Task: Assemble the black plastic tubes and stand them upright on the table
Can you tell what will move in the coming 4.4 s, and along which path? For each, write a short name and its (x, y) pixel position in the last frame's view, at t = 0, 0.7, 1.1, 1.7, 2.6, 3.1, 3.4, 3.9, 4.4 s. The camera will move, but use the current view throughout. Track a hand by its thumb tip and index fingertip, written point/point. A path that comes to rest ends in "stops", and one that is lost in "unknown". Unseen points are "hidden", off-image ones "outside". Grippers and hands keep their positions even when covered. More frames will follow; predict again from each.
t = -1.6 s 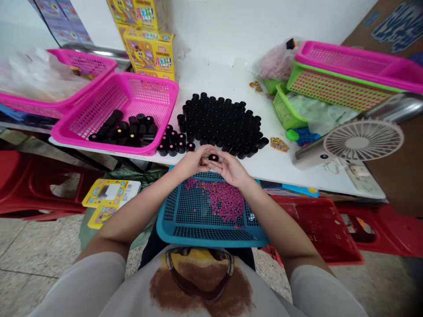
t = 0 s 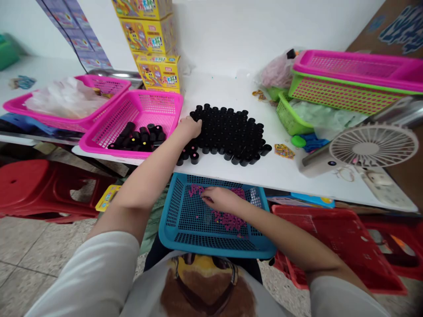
bunch of black tubes with pink inserts: (189, 155) (189, 155) (189, 155) (189, 155) (189, 155) (189, 155) (177, 151) (177, 144) (177, 144)
left hand: (200, 121)/(189, 119) (215, 124)/(204, 131) (215, 125)/(208, 126) (228, 127)/(214, 122) (201, 136)/(206, 135) (163, 149)/(161, 147) (156, 152)/(152, 154) (166, 166)/(175, 167) (213, 158)/(213, 151)
right hand: (204, 199)/(202, 201) (193, 175)/(192, 168) (193, 172)/(193, 168) (199, 163)/(197, 154) (200, 160)/(204, 160) (193, 175)/(193, 157) (171, 162)/(174, 145) (180, 165)/(176, 150) (216, 205)/(214, 205)

